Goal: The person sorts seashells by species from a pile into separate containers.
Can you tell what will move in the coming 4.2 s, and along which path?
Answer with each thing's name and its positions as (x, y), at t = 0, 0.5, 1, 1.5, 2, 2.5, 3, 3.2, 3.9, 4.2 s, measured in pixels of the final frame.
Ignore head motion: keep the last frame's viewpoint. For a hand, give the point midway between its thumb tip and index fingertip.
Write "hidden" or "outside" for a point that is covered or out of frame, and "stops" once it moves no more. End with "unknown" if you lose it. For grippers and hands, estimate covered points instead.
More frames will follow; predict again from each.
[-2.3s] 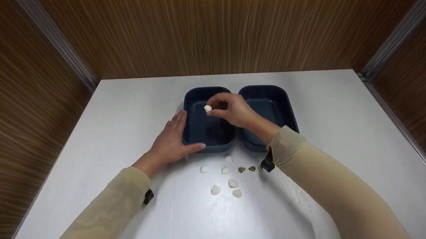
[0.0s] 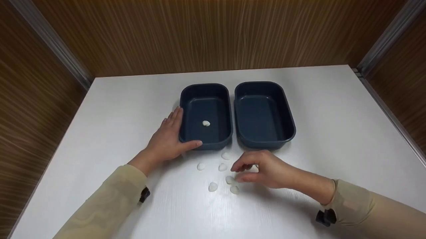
white clam shell: (234, 189) (234, 189) (234, 189) (234, 190) (235, 191) (236, 193) (237, 193) (237, 192) (226, 152) (218, 122)
right hand: (239, 174) (240, 191) (238, 191) (238, 190) (238, 191) (239, 192) (242, 193) (241, 192) (230, 151) (222, 123)

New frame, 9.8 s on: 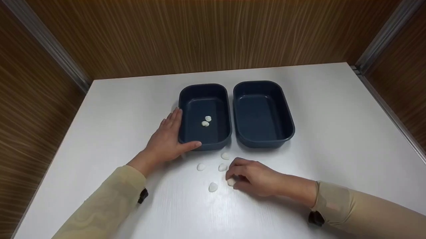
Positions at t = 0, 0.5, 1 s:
white clam shell: (231, 182) (232, 183) (225, 160)
right hand: (235, 180) (236, 181) (229, 160)

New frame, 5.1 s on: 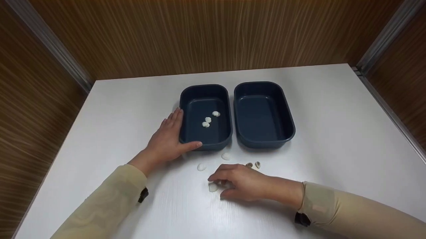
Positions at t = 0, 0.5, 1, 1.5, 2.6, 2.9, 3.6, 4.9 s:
white clam shell: (213, 187) (213, 187) (213, 187) (213, 188) (214, 191) (214, 190) (217, 190) (203, 118)
right hand: (219, 187) (218, 186) (217, 186) (217, 187) (217, 189) (218, 188) (221, 187) (207, 118)

